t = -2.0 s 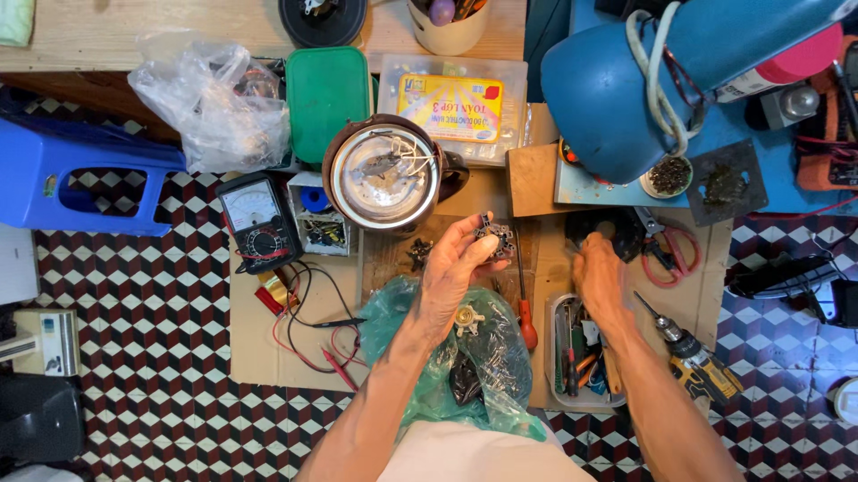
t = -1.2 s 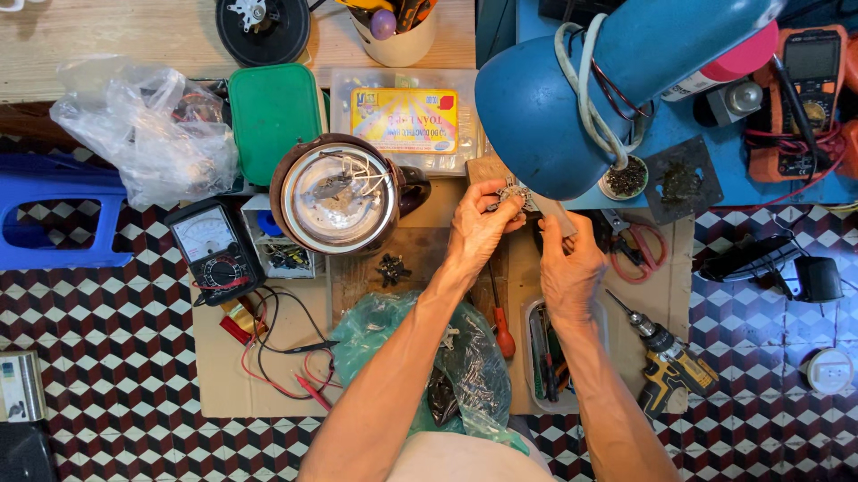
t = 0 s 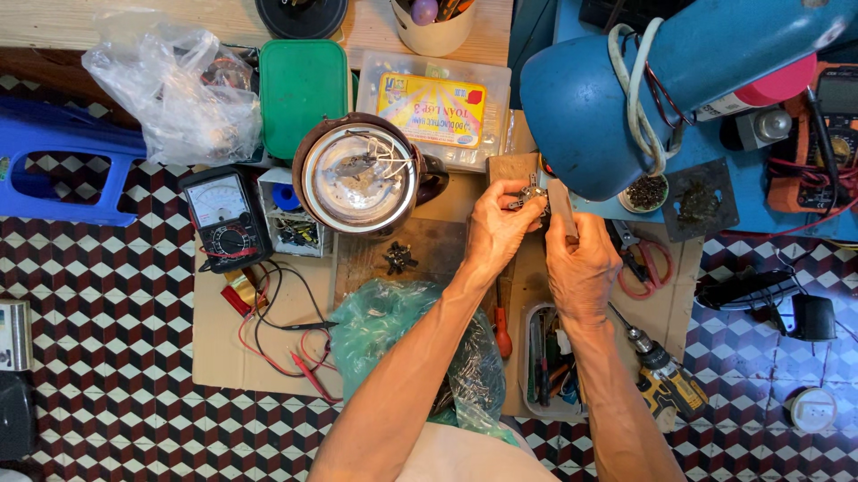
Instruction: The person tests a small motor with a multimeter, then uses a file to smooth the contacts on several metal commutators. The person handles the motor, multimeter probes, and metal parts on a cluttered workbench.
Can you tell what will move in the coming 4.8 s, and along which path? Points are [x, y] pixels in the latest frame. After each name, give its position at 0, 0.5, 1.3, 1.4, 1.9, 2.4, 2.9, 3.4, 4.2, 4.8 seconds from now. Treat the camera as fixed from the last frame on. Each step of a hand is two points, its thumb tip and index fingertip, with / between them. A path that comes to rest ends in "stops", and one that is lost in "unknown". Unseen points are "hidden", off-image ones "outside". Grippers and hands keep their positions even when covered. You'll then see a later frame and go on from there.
left hand: [541, 199]/[530, 187] [535, 197]/[525, 190] [546, 202]/[532, 181] [545, 202]/[533, 181] [545, 202]/[534, 182] [543, 199]/[533, 182] [542, 206]/[532, 187] [546, 205]/[536, 185] [553, 205]/[542, 184] [555, 205]/[547, 182]

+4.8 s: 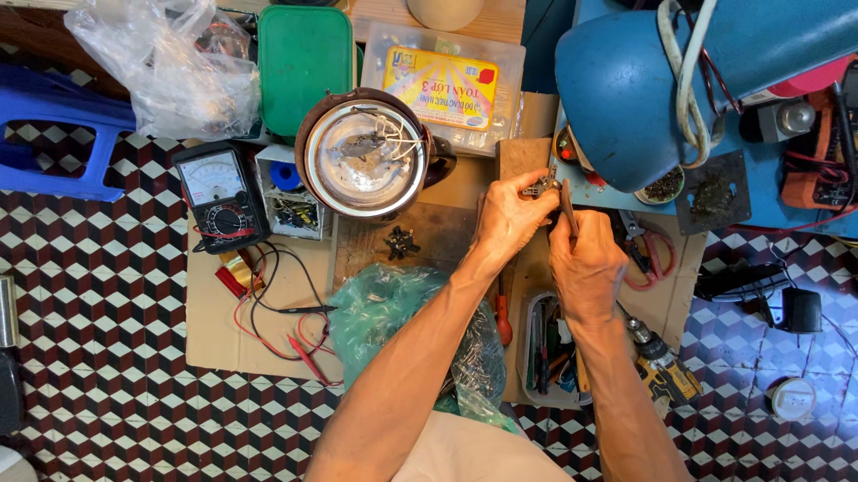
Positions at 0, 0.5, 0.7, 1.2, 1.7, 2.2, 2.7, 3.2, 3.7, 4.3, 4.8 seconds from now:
folded piece of sandpaper: [567, 208] [574, 192] [593, 200] [571, 198] [575, 202] [572, 188] [572, 189] [567, 205] [570, 188] stops
right hand: [562, 203]/[571, 213] [567, 201]/[580, 212] [579, 210]/[589, 217] [561, 206]/[573, 217] [564, 201]/[577, 195] [563, 201]/[577, 202] [561, 201]/[575, 205] [559, 198]/[572, 204] [562, 199]/[575, 206] [559, 200]/[571, 207] [555, 202]/[567, 213]

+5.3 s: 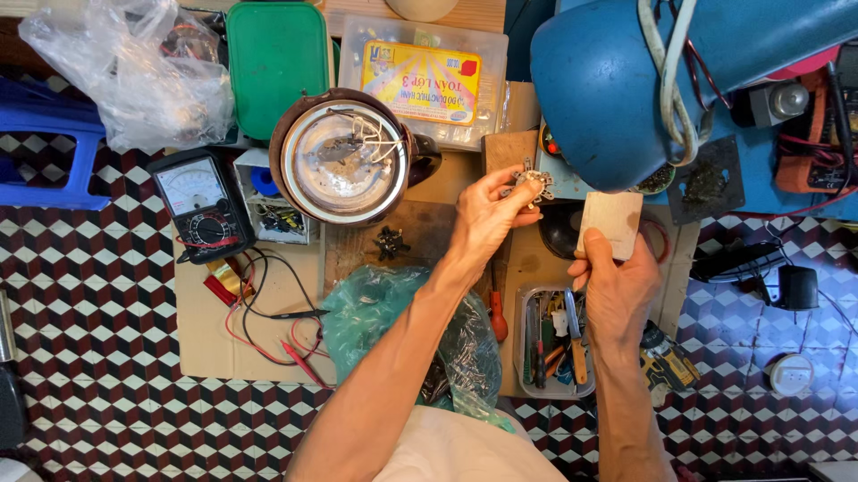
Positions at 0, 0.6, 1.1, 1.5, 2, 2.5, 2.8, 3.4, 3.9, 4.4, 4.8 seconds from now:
small black and metal contact assembly: [534, 185] [505, 210] [506, 219] [521, 202] [521, 200] [523, 199] [524, 201] [527, 199] [530, 206] stops
folded piece of sandpaper: [610, 224] [556, 216] [552, 221] [563, 223] [558, 206] [555, 202] [553, 199] [550, 194] [563, 210] stops
left hand: [534, 185]/[521, 167] [510, 218]/[496, 190] [496, 220]/[497, 204] [517, 209]/[510, 188] [518, 196]/[511, 179] [519, 190]/[513, 175] [521, 193]/[511, 173] [520, 191]/[510, 173] [529, 196]/[526, 183] stops
right hand: [592, 229]/[589, 227] [533, 224]/[542, 207] [536, 225]/[538, 220] [551, 221]/[562, 214] [550, 206]/[562, 187] [548, 195]/[556, 188] [551, 201]/[556, 194] [563, 212]/[570, 210] [564, 220]/[575, 209] stops

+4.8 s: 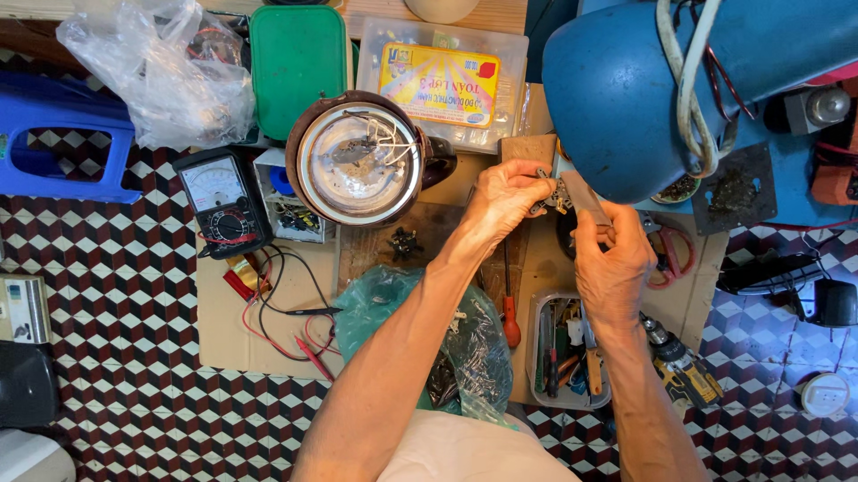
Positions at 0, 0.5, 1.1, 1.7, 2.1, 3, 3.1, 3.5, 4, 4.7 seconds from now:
folded piece of sandpaper: [585, 197] [576, 187] [575, 179] [575, 176] [575, 184] [518, 278] stops
left hand: [551, 185]/[547, 170] [552, 188]/[548, 174] [553, 184]/[549, 171] [553, 185]/[549, 171] [554, 188]/[549, 171] [522, 202]/[524, 174] [520, 195]/[527, 175] [531, 188]/[537, 168] stops
right hand: [580, 207]/[593, 195] [579, 208]/[592, 185] [582, 202]/[591, 177] [583, 201]/[589, 186] [583, 203]/[591, 185] [548, 204]/[548, 174] [556, 196]/[553, 168] [567, 190]/[564, 174] [568, 191]/[573, 168] [561, 193]/[569, 162]

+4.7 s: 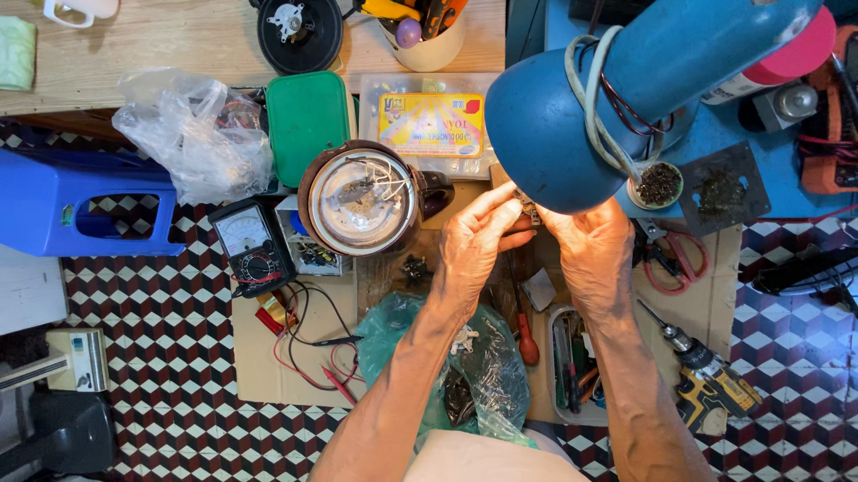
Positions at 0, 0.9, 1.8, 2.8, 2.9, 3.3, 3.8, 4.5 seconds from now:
small black and metal contact assembly: [527, 208] [342, 333] [358, 361] [396, 367] [400, 363] [427, 309] [470, 222] [466, 183]
green-handled utility knife: [556, 356] [556, 356] [556, 356] [565, 346] [576, 364] [528, 476] [481, 339] [485, 267]
orange-handled knife: hidden [588, 323] [596, 346] [609, 354] stops
left hand: [514, 202]/[522, 181] [326, 349]/[341, 329] [341, 373]/[347, 363] [379, 385]/[389, 361] [384, 380]/[396, 357] [410, 324]/[424, 298] [446, 235]/[465, 201] [455, 195]/[473, 172]
right hand: [540, 201]/[546, 174] [562, 352]/[571, 344] [582, 375]/[599, 352] [572, 335]/[595, 326] [585, 346]/[612, 338] [565, 446]/[567, 401] [499, 293]/[482, 266] [496, 236]/[480, 216]

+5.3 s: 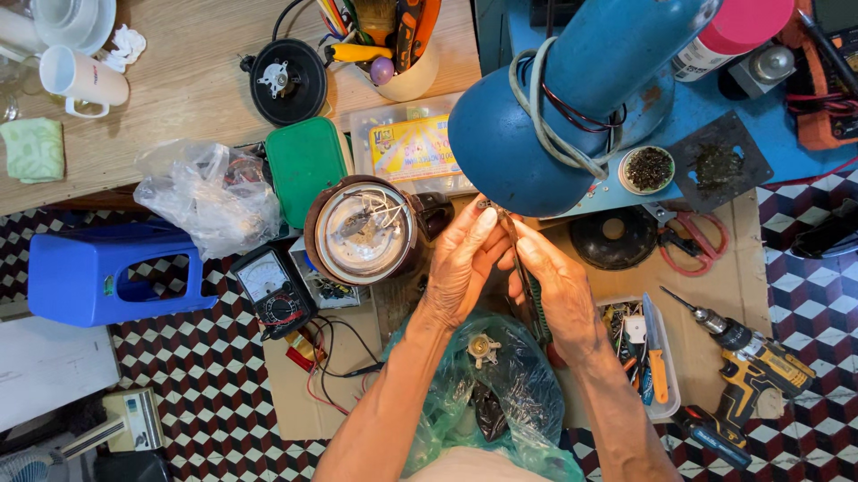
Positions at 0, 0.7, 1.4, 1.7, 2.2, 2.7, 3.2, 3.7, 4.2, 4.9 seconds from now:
small black and metal contact assembly: [488, 205] [495, 211] [508, 215] [508, 218] [509, 218] [504, 218] [432, 287] [487, 251] [510, 224] [510, 226]
folded piece of sandpaper: [547, 297] [547, 297] [547, 297] [547, 297] [547, 297] [547, 297] [547, 297] [556, 289] [567, 280] [538, 240]
green-handled utility knife: [528, 281] [531, 285] [526, 279] [533, 286] [539, 298] [546, 310] [628, 382] stops
left hand: [486, 215]/[502, 190] [491, 218]/[509, 196] [495, 222]/[512, 198] [491, 223]/[510, 201] [491, 226]/[507, 200] [486, 227]/[502, 209] [416, 295]/[428, 278] [468, 261]/[478, 243] [513, 242]/[491, 210] [517, 241]/[505, 208]
right hand: [525, 246]/[507, 223] [531, 242]/[503, 231] [522, 253]/[507, 233] [528, 252]/[511, 233] [522, 256]/[507, 234] [539, 270]/[518, 253] [579, 341]/[585, 325] [543, 292]/[549, 283] [554, 286]/[558, 274] [533, 254]/[544, 252]

